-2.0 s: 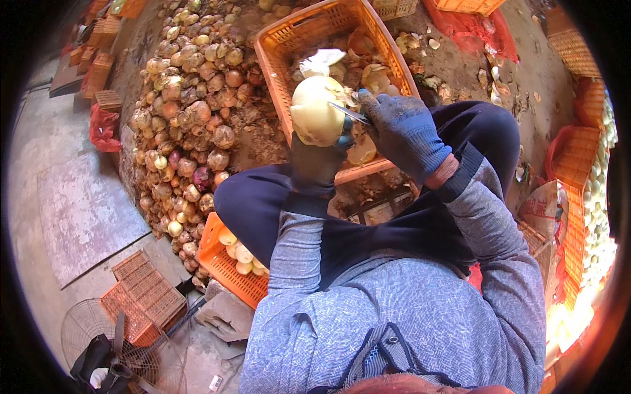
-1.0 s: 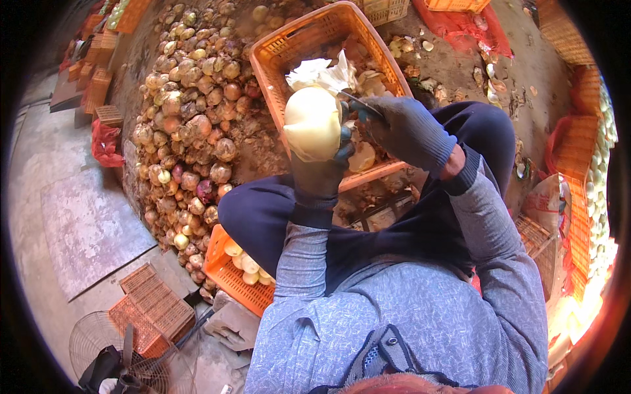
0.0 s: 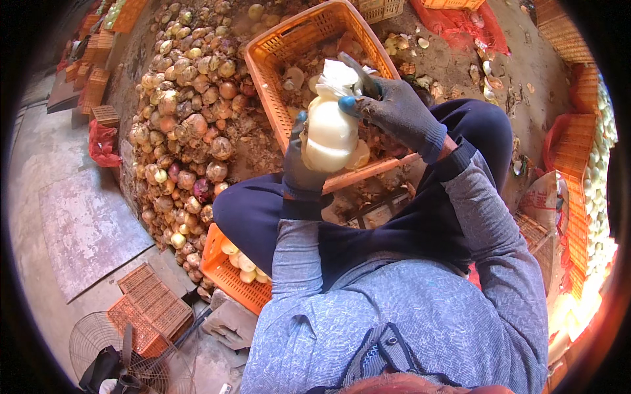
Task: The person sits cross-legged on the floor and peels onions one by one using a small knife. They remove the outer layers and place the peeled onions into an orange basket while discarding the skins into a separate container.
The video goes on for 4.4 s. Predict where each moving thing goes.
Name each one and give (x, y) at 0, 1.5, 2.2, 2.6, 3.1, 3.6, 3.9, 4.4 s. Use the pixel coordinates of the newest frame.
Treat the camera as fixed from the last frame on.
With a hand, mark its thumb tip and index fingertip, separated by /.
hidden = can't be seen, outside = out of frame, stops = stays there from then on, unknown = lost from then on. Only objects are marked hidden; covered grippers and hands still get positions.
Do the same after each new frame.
peeled white onion: (329, 135) (332, 137) (327, 137) (299, 101) (324, 152) (305, 133) (321, 149) (325, 147)
small knife: (363, 77) (417, 40) (355, 91) (357, 85) (339, 104) (338, 89) (339, 95) (342, 88)
left hand: (298, 118)/(329, 102) (288, 120)/(332, 102) (286, 121)/(307, 100) (265, 107)/(288, 84) (295, 118)/(333, 102) (264, 114)/(304, 102) (291, 129)/(323, 119) (294, 125)/(327, 113)
right hand: (347, 101)/(350, 98) (387, 52)/(382, 55) (350, 102)/(340, 103) (332, 102)/(323, 87) (340, 132)/(322, 107) (324, 106)/(317, 103) (322, 121)/(317, 110) (326, 106)/(321, 108)

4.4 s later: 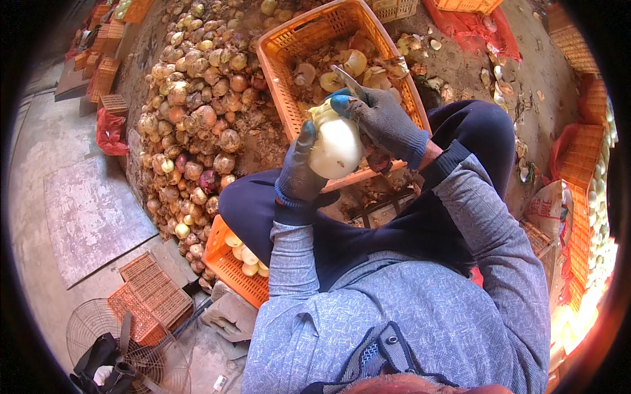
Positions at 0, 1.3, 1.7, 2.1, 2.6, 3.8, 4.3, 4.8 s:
peeled white onion: (334, 144) (285, 133) (178, 246) (229, 239) hidden hidden hidden hidden
small knife: (353, 86) (372, 72) (379, 70) (372, 85) (361, 78) (328, 95) (217, 208) (270, 139)
large brown-skinned onion: (224, 164) (224, 164) (224, 164) (224, 164) (224, 164) (254, 169) (251, 143) (194, 122)
left hand: (304, 120)/(337, 110) (269, 130)/(314, 99) (179, 246)/(178, 218) (225, 252)/(224, 243) (221, 160)/(223, 162) (257, 161)/(248, 166) (242, 150)/(254, 139) (172, 135)/(198, 104)
right hand: (337, 103)/(332, 105) (364, 88)/(368, 92) (373, 90)/(367, 89) (371, 88)/(358, 94) (371, 81)/(362, 94) (329, 121)/(331, 120) (258, 195)/(246, 174) (211, 360)/(225, 343)

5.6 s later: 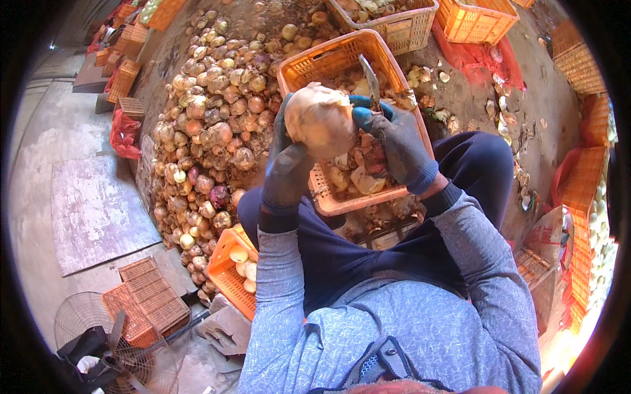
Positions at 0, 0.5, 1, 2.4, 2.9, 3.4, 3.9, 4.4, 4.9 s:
small knife: (372, 85) (379, 116) (335, 192) hidden hidden (329, 159) (325, 197) (311, 208) (320, 201)
large brown-skinned onion: (320, 121) (313, 152) (311, 197) (308, 178) (314, 179) (309, 180) (298, 202) (288, 210) (290, 207)
left hand: (294, 142)/(297, 97) (274, 136)/(311, 123) (289, 184)/(309, 180) (296, 160)/(307, 160) (306, 159)/(308, 162) (289, 169)/(298, 164) (283, 192)/(289, 186) (274, 198)/(280, 193) (278, 197)/(290, 187)
right hand: (362, 110)/(351, 112) (366, 134)/(355, 134) (330, 204)/(337, 208) (319, 184)/(324, 188) (335, 191)/(333, 183) (326, 178)/(325, 183) (319, 209)/(319, 209) (307, 217)/(313, 212) (330, 212)/(333, 205)

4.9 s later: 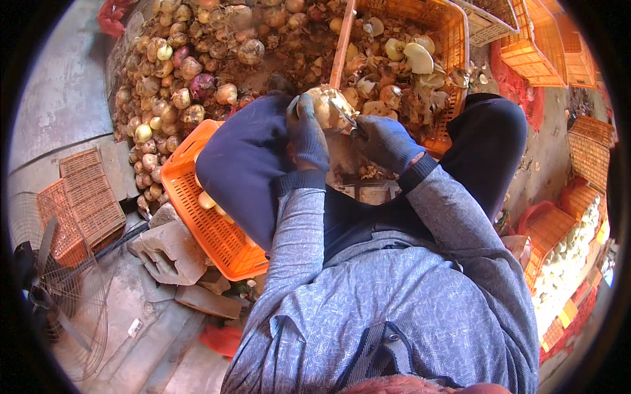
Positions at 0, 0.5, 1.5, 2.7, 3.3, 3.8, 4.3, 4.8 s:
small knife: (349, 120) (347, 135) hidden (367, 103) (349, 108) (335, 111) (349, 103) (364, 95)
large brown-skinned onion: (328, 109) (320, 119) (324, 115) (345, 99) (338, 119) (325, 117) (312, 120) (328, 101)
left hand: (305, 95)/(319, 91) (309, 104)/(297, 99) (314, 98)/(305, 94) (316, 82)/(345, 75) (314, 102)/(318, 102) (305, 99)/(303, 95) (296, 97)/(303, 96) (312, 91)/(318, 79)
right hand: (357, 136)/(361, 130) (354, 153)/(356, 154) (343, 138)/(342, 139) (372, 117)/(378, 109) (363, 138)/(366, 138) (347, 134)/(351, 135) (346, 123)/(354, 124) (376, 111)/(380, 111)

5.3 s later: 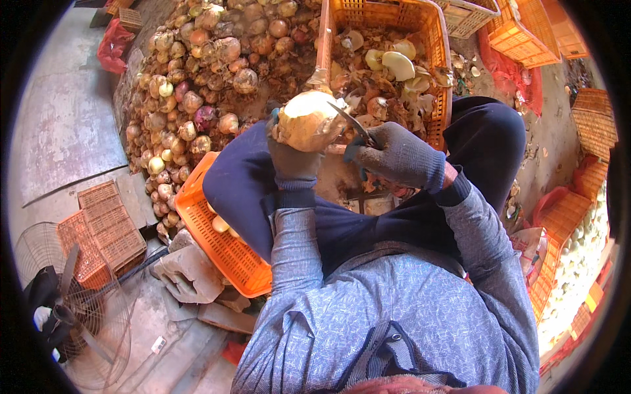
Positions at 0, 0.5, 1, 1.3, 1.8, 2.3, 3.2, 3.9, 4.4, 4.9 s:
small knife: (354, 124) (342, 124) (363, 153) (363, 141) (355, 89) (351, 134) hidden (373, 107) (383, 135) (365, 135)
large brown-skinned onion: (310, 121) (318, 122) (333, 128) (335, 123) (319, 101) (323, 97) (335, 113) (317, 122) (334, 135) (325, 107)
left hand: (327, 127)/(307, 105) (300, 116)/(314, 102) (307, 117)/(323, 103) (309, 119)/(325, 104) (313, 108)/(296, 85) (296, 104)/(310, 92) (317, 119)/(316, 93) (269, 122)/(301, 98) (291, 124)/(325, 111) (271, 124)/(314, 93)
right hand: (354, 153)/(358, 163) (348, 150)/(354, 159) (361, 176)/(355, 171) (359, 167)/(353, 166) (355, 126)/(352, 137) (347, 159)/(343, 169) (369, 108)/(352, 131) (397, 139)/(397, 149) (413, 167)/(405, 170) (360, 144)/(339, 177)

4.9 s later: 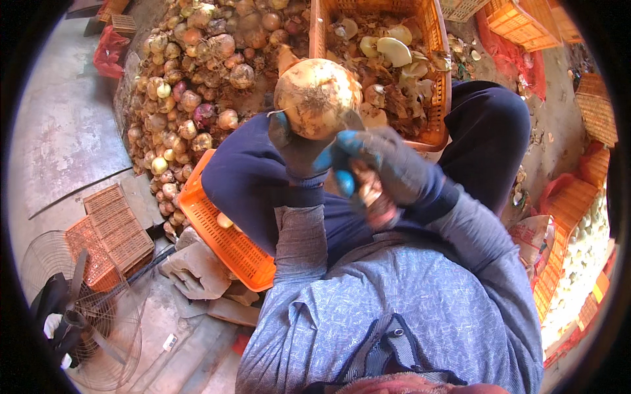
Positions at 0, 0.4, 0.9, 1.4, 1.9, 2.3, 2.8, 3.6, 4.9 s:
small knife: (355, 125) (369, 110) (355, 159) (375, 112) (349, 144) hidden hidden (363, 110) (414, 76)
large brown-skinned onion: (317, 98) (332, 112) (345, 115) (334, 114) (324, 112) (311, 97) (312, 98) (310, 96) (330, 102)
left hand: (263, 119)/(304, 85) (270, 109)/(317, 85) (282, 107)/(335, 85) (277, 109)/(327, 75) (264, 114)/(316, 79) (275, 131)/(311, 100) (308, 119)/(291, 97) (317, 106)/(280, 83) (301, 96)/(309, 80)
right hand: (350, 134)/(331, 170) (388, 142)/(382, 133) (335, 164)/(320, 185) (396, 154)/(370, 148) (342, 153)/(313, 192) (330, 123)/(288, 149) (311, 160)/(313, 156) (351, 118)/(331, 145) (395, 94)/(387, 97)

